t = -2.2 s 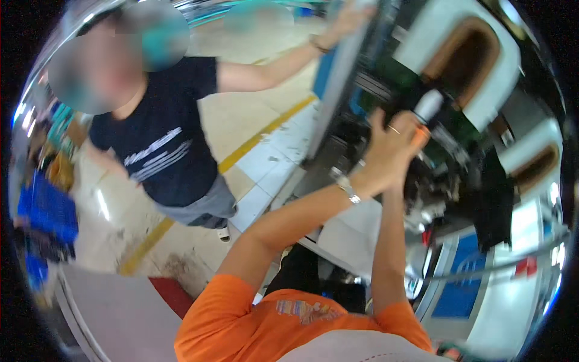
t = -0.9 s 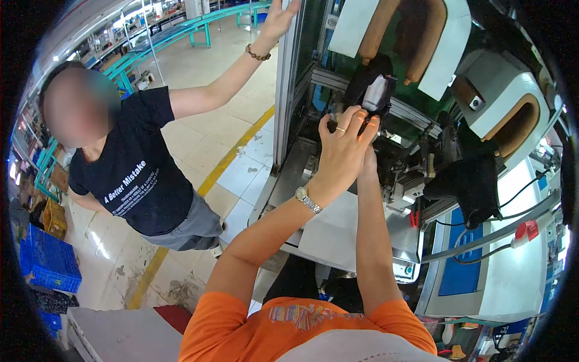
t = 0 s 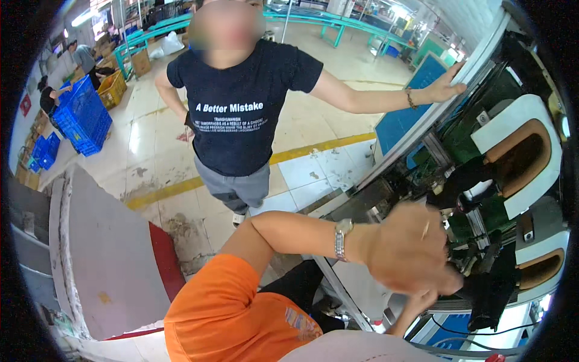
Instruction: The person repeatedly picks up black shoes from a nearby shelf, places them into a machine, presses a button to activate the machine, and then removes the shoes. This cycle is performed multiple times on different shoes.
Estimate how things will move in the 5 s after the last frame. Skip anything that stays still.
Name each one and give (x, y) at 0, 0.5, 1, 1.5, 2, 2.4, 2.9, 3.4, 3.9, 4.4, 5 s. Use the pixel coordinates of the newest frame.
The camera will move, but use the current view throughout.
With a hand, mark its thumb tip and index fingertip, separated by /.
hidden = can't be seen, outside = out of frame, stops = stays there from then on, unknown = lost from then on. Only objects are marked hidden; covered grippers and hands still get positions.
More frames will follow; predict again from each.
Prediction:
black leather boot upper: (490, 290) (490, 290) (490, 290) (490, 290) (457, 347) (390, 347) outside outside hidden hidden hidden
black leather boot upper: hidden hidden hidden hidden hidden hidden hidden hidden hidden outside (398, 308)
left hand: (434, 280)/(448, 274) (306, 222)/(305, 206) (312, 227)/(298, 210) (336, 228)/(339, 213) outside/(435, 332) (397, 354)/(401, 348) (349, 350)/(347, 350) (333, 308)/(334, 308) (333, 314)/(332, 312) (379, 321)/(380, 322) (404, 276)/(407, 288)
right hand: (424, 278)/(426, 274) (500, 344)/(509, 341) (509, 343)/(513, 338) (491, 349)/(500, 344) (481, 359)/(489, 351) outside outside outside outside outside (415, 329)/(421, 325)

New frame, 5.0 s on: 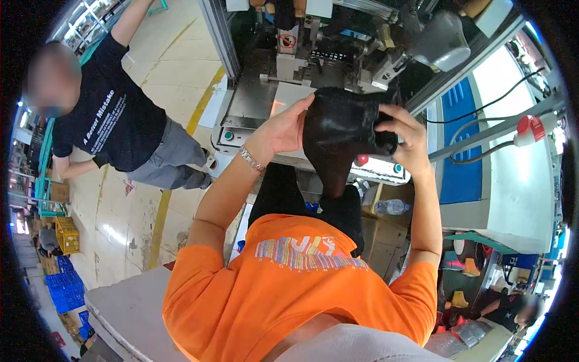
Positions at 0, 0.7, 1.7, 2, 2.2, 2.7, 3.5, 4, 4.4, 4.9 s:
black leather boot upper: (342, 131) (278, 152) (294, 191) (302, 184) (312, 177) (292, 167) (350, 153) (433, 45) (446, 33) (436, 46)
left hand: (314, 98)/(335, 106) (295, 111)/(301, 125) (322, 144)/(320, 156) (316, 150)/(314, 153) (308, 133)/(308, 137) (272, 137)/(284, 141) (317, 127)/(324, 123) (413, 11)/(414, 12) (445, 70)/(461, 52) (433, 112)/(450, 85)
right hand: (386, 138)/(384, 128) (367, 175)/(355, 174) (347, 151)/(328, 145) (360, 154)/(356, 148) (371, 145)/(359, 138) (335, 139)/(324, 128) (389, 140)/(387, 134) (462, 41)/(455, 34) (432, 85)/(413, 72) (409, 98)/(396, 89)

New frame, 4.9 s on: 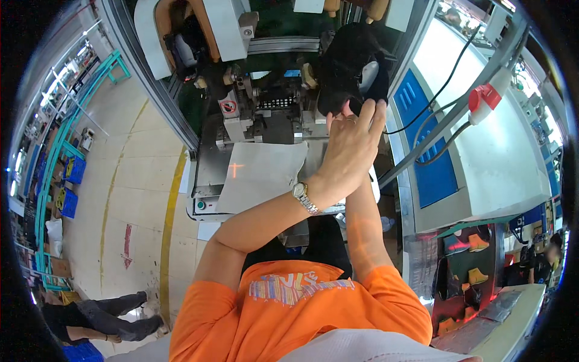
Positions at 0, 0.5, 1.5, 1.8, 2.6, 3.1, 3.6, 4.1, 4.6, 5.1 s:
black leather boot upper: (192, 50) (192, 50) (192, 50) (192, 50) (204, 76) (438, 220) (430, 304) (449, 277) (454, 243) hidden
black leather boot upper: (353, 68) (352, 68) (352, 48) stops
left hand: (368, 135)/(375, 103) (364, 138)/(373, 106) (262, 131)/(258, 113) (190, 106)/(181, 97) (169, 69)/(163, 74) (422, 264)/(434, 262) (446, 219)/(460, 209) (464, 213)/(487, 193) (464, 216)/(487, 194) (465, 217)/(489, 199)
right hand: (351, 126)/(338, 120) (345, 120)/(333, 118) (373, 191)/(383, 182) (369, 190)/(385, 183) (354, 191)/(356, 178) (399, 238)/(432, 224) (436, 315)/(437, 305) (462, 280)/(462, 289) (461, 223)/(471, 238) (459, 228)/(458, 229)

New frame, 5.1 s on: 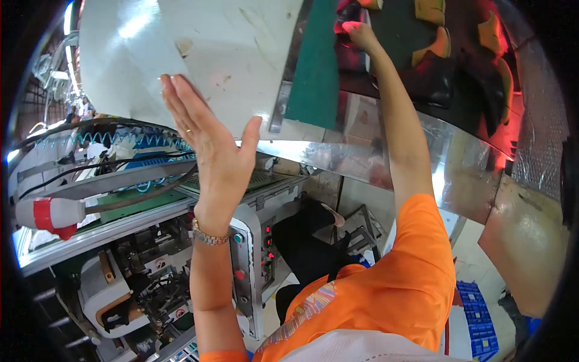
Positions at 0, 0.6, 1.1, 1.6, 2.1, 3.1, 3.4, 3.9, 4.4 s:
black leather boot upper: hidden (469, 91) (267, 322) outside (159, 356) outside (153, 359) (154, 353) (153, 350)
left hand: (258, 118)/(179, 74) (272, 134)/(208, 78) (220, 294)/(227, 271) (198, 361)/(198, 356) (153, 353)/(151, 351) (171, 361)/outside (171, 361)/outside (174, 354)/(164, 355) (175, 349)/(164, 351)
right hand: (346, 25)/(349, 24) (429, 75)/(436, 68) (284, 253)/(263, 239) (183, 345)/(183, 339) (138, 337)/(136, 335) (170, 324)/(167, 320) (171, 317)/(169, 314) (166, 311)/(167, 312) (165, 307)/(168, 309)

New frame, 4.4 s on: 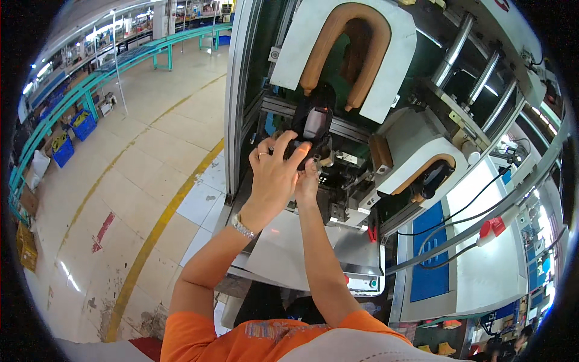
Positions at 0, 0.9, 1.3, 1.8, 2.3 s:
black leather boot upper: (432, 179) (432, 179) (432, 179) (432, 179) (427, 225)
left hand: (292, 168)/(305, 147) (231, 214)/(226, 198) (219, 250)/(204, 232) (263, 245)/(259, 228) (396, 268)/(409, 240)
right hand: (311, 159)/(304, 159) (316, 218)/(318, 215) (342, 268)/(342, 264) (433, 264)/(436, 260) (447, 247)/(452, 240)

